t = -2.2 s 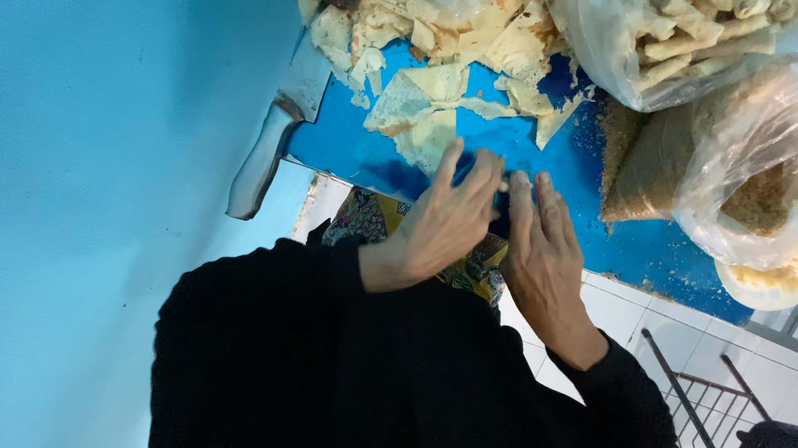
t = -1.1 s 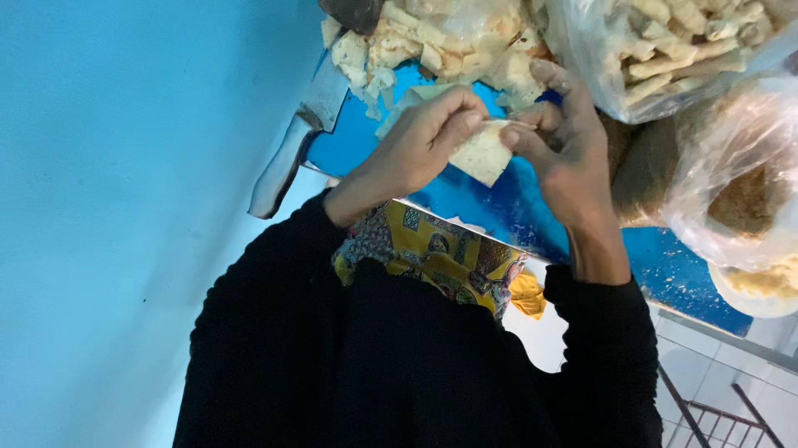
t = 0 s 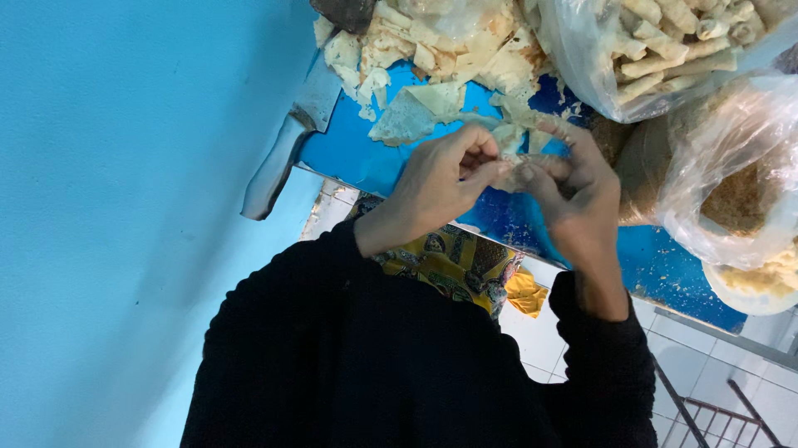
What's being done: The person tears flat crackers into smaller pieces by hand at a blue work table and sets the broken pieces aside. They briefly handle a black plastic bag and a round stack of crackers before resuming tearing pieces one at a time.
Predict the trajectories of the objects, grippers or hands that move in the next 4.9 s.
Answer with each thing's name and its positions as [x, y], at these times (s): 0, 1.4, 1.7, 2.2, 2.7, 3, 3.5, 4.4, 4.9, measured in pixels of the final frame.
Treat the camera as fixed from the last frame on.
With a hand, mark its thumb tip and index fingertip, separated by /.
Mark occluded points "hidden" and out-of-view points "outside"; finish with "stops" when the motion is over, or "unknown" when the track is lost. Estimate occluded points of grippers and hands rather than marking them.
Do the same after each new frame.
triangular pale cracker sheet: [509, 169] [499, 201] [499, 201] [489, 172] [485, 177] [493, 182] [512, 196] [487, 209] [487, 209]
left hand: [507, 169]/[494, 157] [467, 240]/[470, 216] [469, 242]/[469, 221] [466, 156]/[467, 158] [466, 152]/[466, 159] [481, 175]/[477, 164] [500, 197]/[496, 172] [472, 234]/[490, 223] [450, 241]/[474, 225]
right hand: [527, 170]/[543, 126] [705, 277]/[726, 268] [696, 301]/[749, 286] [692, 300]/[720, 282] [682, 308]/[732, 301] [677, 306]/[717, 295] [543, 249]/[573, 243] [581, 186]/[558, 170] [506, 220]/[488, 195]

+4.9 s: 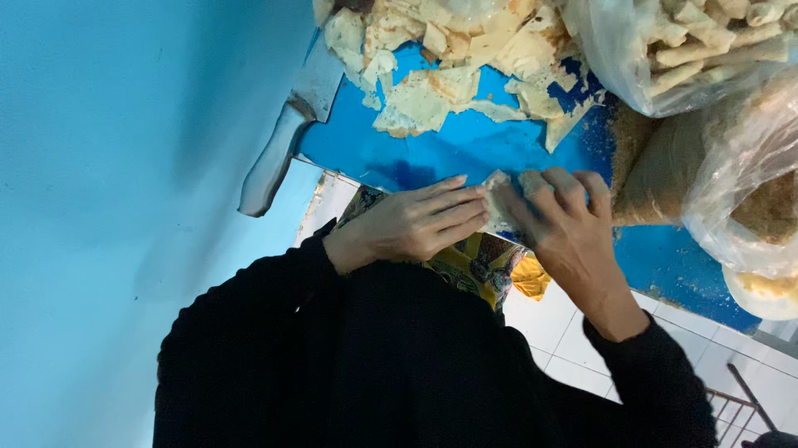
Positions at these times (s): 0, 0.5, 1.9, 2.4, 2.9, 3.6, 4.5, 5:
ragged pale cracker piece: [411, 106] [411, 106] [444, 94] [516, 103] [423, 37] [409, 63] stops
left hand: [458, 231]/[484, 215] [465, 231]/[487, 216] [468, 226]/[485, 212] [514, 121]/[509, 78] [409, 17]/[418, 4] [474, 236]/[485, 215] [470, 217]/[456, 201] [463, 211]/[450, 207]
right hand: [518, 210]/[500, 184] [527, 205]/[490, 181] [482, 77]/[477, 61] [543, 93]/[561, 38] [573, 109]/[592, 47] outside [749, 213]/[762, 193] [496, 223]/[484, 209]

